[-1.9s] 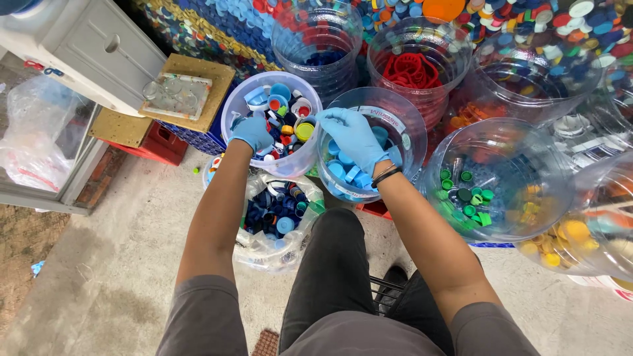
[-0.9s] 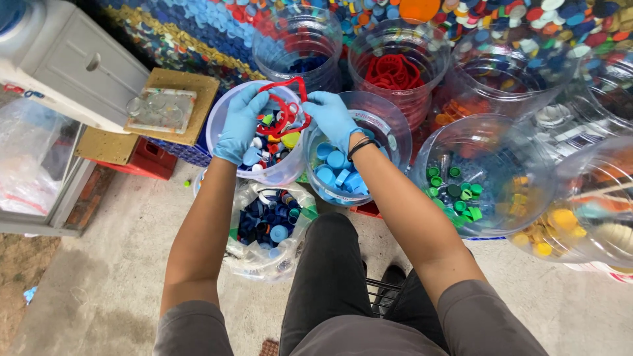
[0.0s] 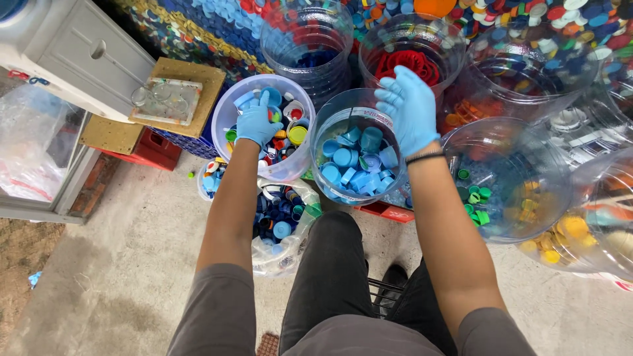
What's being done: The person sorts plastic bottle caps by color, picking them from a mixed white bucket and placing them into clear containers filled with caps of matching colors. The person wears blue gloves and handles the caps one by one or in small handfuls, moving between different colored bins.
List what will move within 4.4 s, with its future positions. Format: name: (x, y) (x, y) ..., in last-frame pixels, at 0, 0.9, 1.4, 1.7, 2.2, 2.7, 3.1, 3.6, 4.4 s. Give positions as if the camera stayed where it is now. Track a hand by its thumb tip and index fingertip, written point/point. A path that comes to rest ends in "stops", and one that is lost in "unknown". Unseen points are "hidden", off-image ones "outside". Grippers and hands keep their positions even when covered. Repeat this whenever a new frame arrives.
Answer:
large teal cap: (273, 114) (275, 115) (345, 149) (371, 138) stops
large blue cap: (271, 97) (271, 97) (271, 97) (271, 97) (271, 97) (271, 97) (271, 97) (271, 97) (269, 123)
small light blue cap: hidden hidden hidden hidden hidden (302, 134) (357, 168) hidden hidden
left hand: (281, 124)/(268, 90) (286, 129)/(270, 110) (341, 183)/(338, 149) (260, 145)/(252, 144) (264, 139)/(262, 143) (310, 146)/(302, 121) (355, 158)/(354, 130) (277, 120)/(274, 117) (278, 130)/(266, 122)
right hand: (400, 73)/(396, 67) (389, 132)/(386, 121) (337, 158)/(344, 139) (362, 156)/(375, 129) (361, 159)/(366, 141) (353, 155)/(353, 141) (368, 152)/(373, 136) (366, 161)/(366, 148) (358, 162)/(355, 151)

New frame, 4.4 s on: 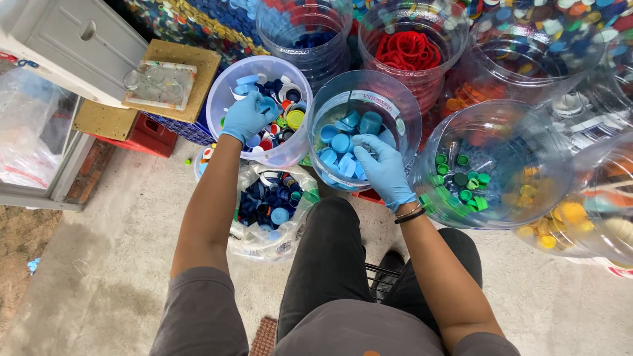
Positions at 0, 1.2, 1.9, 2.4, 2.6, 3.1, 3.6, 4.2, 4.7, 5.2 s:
large blue cap: (266, 106) (300, 98) hidden hidden hidden hidden hidden hidden hidden hidden
handful of light blue caps: (247, 84) (247, 84) (253, 91) (254, 95) (251, 95) (254, 95) (255, 93) (250, 87) (260, 77) (356, 131)
left hand: (275, 114)/(262, 105) (258, 122)/(251, 102) (259, 88)/(253, 76) (260, 105)/(248, 94) (257, 103)/(243, 97) (260, 103)/(248, 97) (259, 90)/(247, 86) (258, 80)/(239, 81) (257, 51)/(258, 60) (362, 102)/(351, 100)
right hand: (356, 145)/(353, 134) (292, 110)/(297, 80) (353, 149)/(354, 120) (355, 151)/(358, 125) (355, 154)/(358, 129) (354, 155)/(357, 133) (355, 157)/(358, 135) (356, 158)/(359, 136) (348, 154)/(353, 135) (381, 113)/(387, 107)

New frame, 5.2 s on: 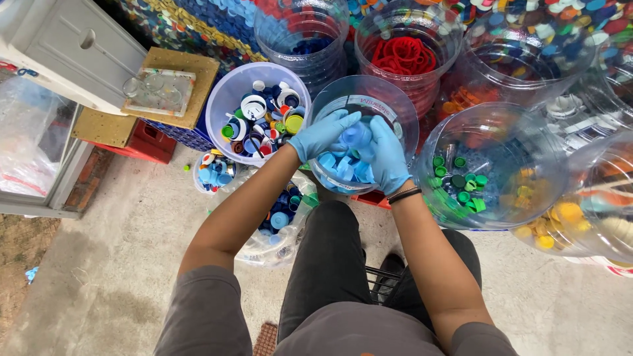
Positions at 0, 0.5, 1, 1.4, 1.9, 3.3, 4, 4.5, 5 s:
handful of light blue caps: (354, 135) (361, 151) (361, 151) hidden hidden hidden hidden hidden hidden
navy and white flip lid: (253, 107) (253, 107) (257, 99) (304, 82) (365, 114) hidden hidden hidden hidden
navy and white flip lid: hidden hidden hidden hidden hidden hidden (250, 106) (262, 115) (265, 109)
left hand: (359, 107)/(348, 104) (249, 85)/(249, 74) (262, 103)/(256, 98) (302, 88)/(303, 79) (339, 134)/(342, 106) (239, 112)/(238, 110) (241, 110)/(234, 101) (255, 116)/(250, 104) (244, 109)/(242, 106)
right hand: (378, 117)/(384, 111) (378, 125)/(381, 110) (371, 131)/(370, 118) (336, 125)/(347, 98) (362, 119)/(372, 93) outside (333, 149)/(342, 107) (254, 136)/(246, 88) (255, 125)/(248, 86)

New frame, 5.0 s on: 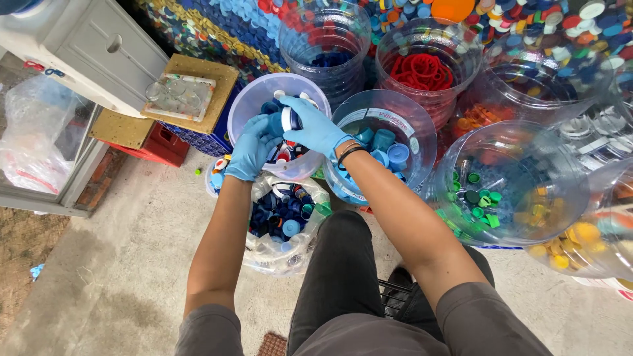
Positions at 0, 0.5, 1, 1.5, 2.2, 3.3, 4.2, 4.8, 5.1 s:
navy and white flip lid: (290, 120) (409, 111) outside hidden hidden hidden hidden hidden hidden
navy and white flip lid: hidden hidden hidden hidden (281, 131) (419, 84) hidden hidden hidden
round teal cap: hidden hidden hidden hidden hidden hidden (277, 138) (322, 131) (329, 157)
left hand: (268, 118)/(266, 115) (279, 140)/(270, 122) (298, 149)/(287, 136) (293, 145)/(284, 148) (269, 129)/(262, 114) (284, 144)/(281, 132) (283, 135)/(280, 131) (311, 138)/(302, 113) (321, 162)/(318, 139)
right hand: (280, 134)/(277, 97) (392, 134)/(414, 70) outside outside (346, 152)/(351, 116) (424, 85)/(419, 52) outside (359, 159)/(373, 107) (318, 175)/(323, 135)

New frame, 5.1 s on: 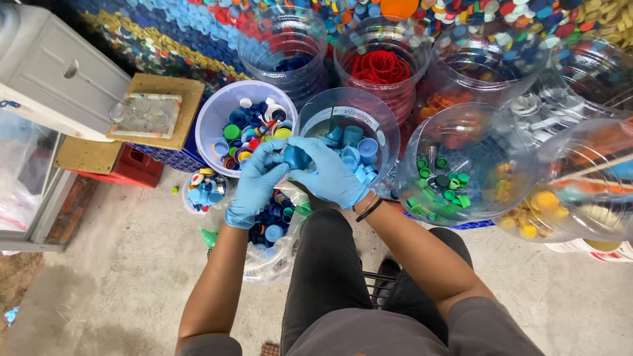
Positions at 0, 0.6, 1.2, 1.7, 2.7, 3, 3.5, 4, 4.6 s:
small light blue cap: hidden (258, 147) (270, 143) (328, 140) hidden hidden hidden hidden hidden
small blue cap: hidden hidden hidden (261, 146) (309, 146) hidden hidden hidden hidden
small blue cap: hidden hidden hidden hidden hidden hidden hidden (272, 115) (352, 143)
left hand: (289, 162)/(283, 139) (269, 156)/(266, 141) (276, 147)/(277, 143) (265, 147)/(265, 145) (311, 138)/(311, 130) (288, 119)/(290, 111) (284, 133)/(282, 130) (282, 123)/(272, 114) (276, 120)/(277, 108)
right hand: (287, 174)/(287, 135) (346, 162)/(343, 135) (295, 163)/(290, 131) (334, 151)/(326, 134) (314, 153)/(309, 131) (343, 153)/(341, 132) (345, 158)/(343, 139) (329, 154)/(331, 138) (341, 148)/(342, 137)

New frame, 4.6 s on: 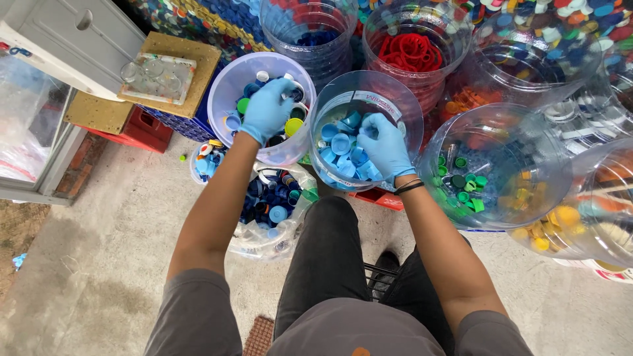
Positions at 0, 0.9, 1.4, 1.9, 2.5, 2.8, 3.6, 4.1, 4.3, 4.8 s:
navy and white flip lid: hidden (260, 83) (255, 93) (283, 100) (465, 50) outside hidden hidden hidden hidden
left hand: (293, 98)/(296, 85) (262, 92)/(256, 90) (269, 102)/(269, 99) (304, 120)/(304, 100) (276, 90)/(276, 76) (289, 108)/(287, 88) (295, 105)/(291, 78) (296, 105)/(295, 100) (289, 96)/(287, 99) (247, 102)/(240, 91)
right hand: (358, 136)/(360, 125) (356, 142)/(360, 128) (339, 134)/(345, 118) (271, 121)/(274, 70) (449, 64)/(477, 16) (623, 68)/outside (518, 132)/(520, 105) (405, 176)/(399, 151) (395, 179)/(388, 158) (395, 186)/(386, 171)

